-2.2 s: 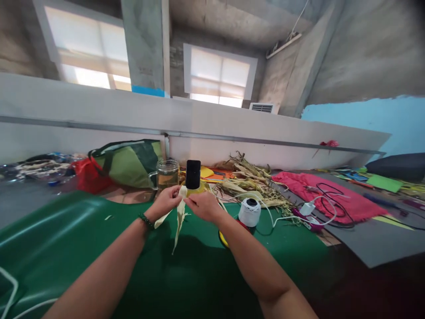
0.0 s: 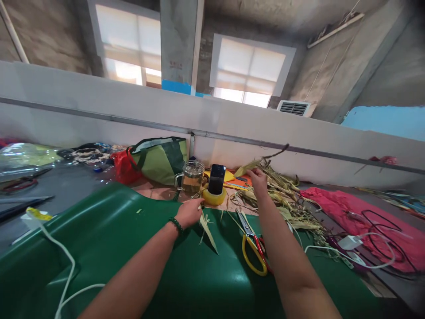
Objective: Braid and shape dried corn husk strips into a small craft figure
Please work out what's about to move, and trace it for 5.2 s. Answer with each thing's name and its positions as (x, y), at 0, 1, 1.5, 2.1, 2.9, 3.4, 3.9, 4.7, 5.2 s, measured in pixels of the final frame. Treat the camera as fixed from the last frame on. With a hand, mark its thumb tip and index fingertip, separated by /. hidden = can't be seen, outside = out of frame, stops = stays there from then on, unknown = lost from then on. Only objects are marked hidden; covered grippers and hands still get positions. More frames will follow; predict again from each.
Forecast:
corn husk with long dark withered tip: (248, 167) (214, 212) (217, 210) (217, 203) (216, 196) (215, 197) (217, 198) (218, 203) (203, 196)
left hand: (199, 209)/(204, 200) (219, 210)/(211, 207) (220, 212)/(211, 213) (219, 211)/(210, 213) (218, 213)/(213, 212) (217, 213)/(212, 214) (220, 210)/(213, 214) (208, 213)/(208, 216) (205, 206)/(201, 208)
right hand: (246, 168)/(244, 170) (214, 208)/(216, 210) (215, 205)/(217, 207) (215, 209)/(219, 213) (215, 208)/(217, 213) (215, 209)/(221, 214) (216, 206)/(224, 215) (214, 211)/(225, 220) unknown

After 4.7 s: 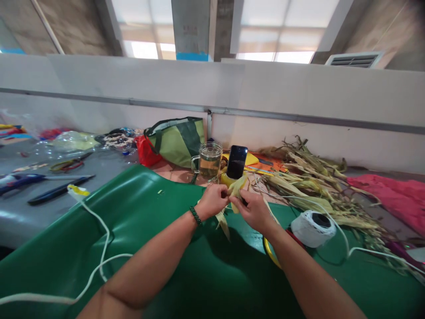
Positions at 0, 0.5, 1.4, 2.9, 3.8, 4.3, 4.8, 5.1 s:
corn husk with long dark withered tip: (236, 189) (220, 179) (244, 199) (223, 182) (228, 181) (228, 180) (232, 180) (234, 180)
left hand: (226, 197)/(225, 200) (222, 190)/(218, 192) (228, 210)/(240, 214) (237, 193)/(233, 192) (240, 192)/(231, 200) (240, 192)/(233, 200) (239, 193)/(233, 201) (240, 197)/(234, 195)

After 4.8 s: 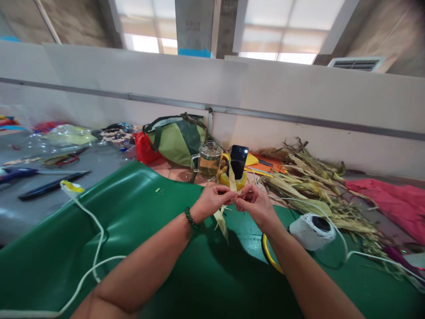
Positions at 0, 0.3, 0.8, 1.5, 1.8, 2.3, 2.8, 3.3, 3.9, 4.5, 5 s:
corn husk with long dark withered tip: (232, 181) (235, 180) (234, 179) (233, 177) (236, 176) (235, 176) (230, 177) (234, 176) (245, 178) (242, 178) (237, 178)
left hand: (239, 194)/(233, 202) (240, 198)/(234, 196) (238, 192)/(233, 198) (239, 189)/(232, 194) (237, 190)/(233, 194) (238, 191)/(234, 196) (235, 187)/(229, 190) (239, 192)/(233, 194) stops
right hand: (231, 198)/(244, 196) (233, 196)/(242, 195) (236, 197)/(232, 197) (237, 195)/(235, 198) (234, 194)/(235, 195) (234, 194)/(239, 197) (237, 193)/(238, 193) (240, 200)/(230, 197) (240, 193)/(238, 197) (237, 194)/(245, 192) (238, 195)/(232, 196)

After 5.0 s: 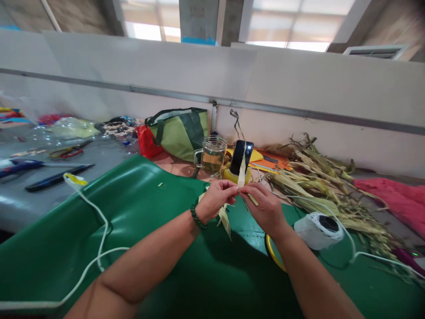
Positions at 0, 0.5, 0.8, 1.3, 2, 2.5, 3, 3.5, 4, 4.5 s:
corn husk with long dark withered tip: (242, 175) (239, 174) (240, 174) (240, 174) (240, 171) (239, 173) (233, 179) (229, 182) stops
right hand: (242, 192)/(236, 192) (243, 191)/(240, 192) (243, 192)/(240, 194) (243, 192)/(242, 194) (240, 193)/(242, 191) (240, 193)/(242, 192) (244, 190)/(252, 187) (241, 191)/(241, 190) (240, 194)/(235, 194) (241, 193)/(236, 195)

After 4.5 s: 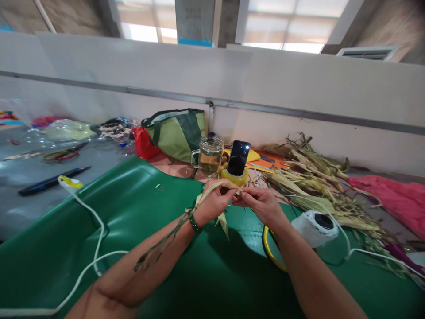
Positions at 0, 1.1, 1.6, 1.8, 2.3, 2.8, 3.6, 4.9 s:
corn husk with long dark withered tip: (224, 183) (231, 175) stops
left hand: (238, 190)/(240, 195) (242, 189)/(232, 194) stops
right hand: (238, 193)/(233, 195) (237, 197)/(233, 198) (237, 198)/(231, 202) (239, 200)/(229, 203) (239, 200)/(229, 195) (237, 202)/(228, 197) (237, 201)/(229, 204) (236, 202)/(229, 202)

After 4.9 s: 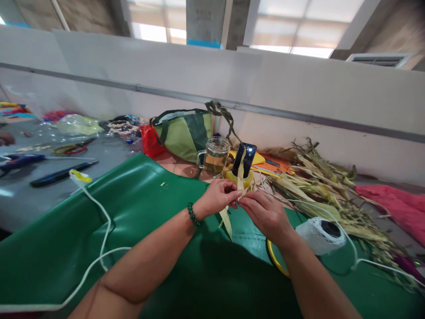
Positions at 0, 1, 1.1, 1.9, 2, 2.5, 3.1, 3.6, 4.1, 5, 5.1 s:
corn husk with long dark withered tip: (240, 177) (246, 181) (245, 180) (243, 177) (248, 178) (247, 180) (251, 180) (250, 180) (243, 178) (246, 175) (248, 175)
left hand: (246, 195)/(237, 199) (245, 200)/(238, 202) (244, 198)/(237, 201) (250, 195)/(241, 198) (251, 197)/(243, 197) (253, 199)/(246, 194) (255, 193)/(244, 198) (255, 195)/(245, 197) (252, 192)/(240, 196) (255, 193)/(244, 194) (254, 192)/(243, 194)
right hand: (242, 204)/(236, 204) (242, 203)/(240, 210) (241, 202)/(238, 208) (243, 198)/(244, 203) (244, 198)/(245, 202) (246, 196)/(254, 194) (248, 195)/(255, 185) (246, 193)/(252, 187) (245, 197)/(241, 200) (247, 192)/(250, 194) (248, 193)/(250, 191)

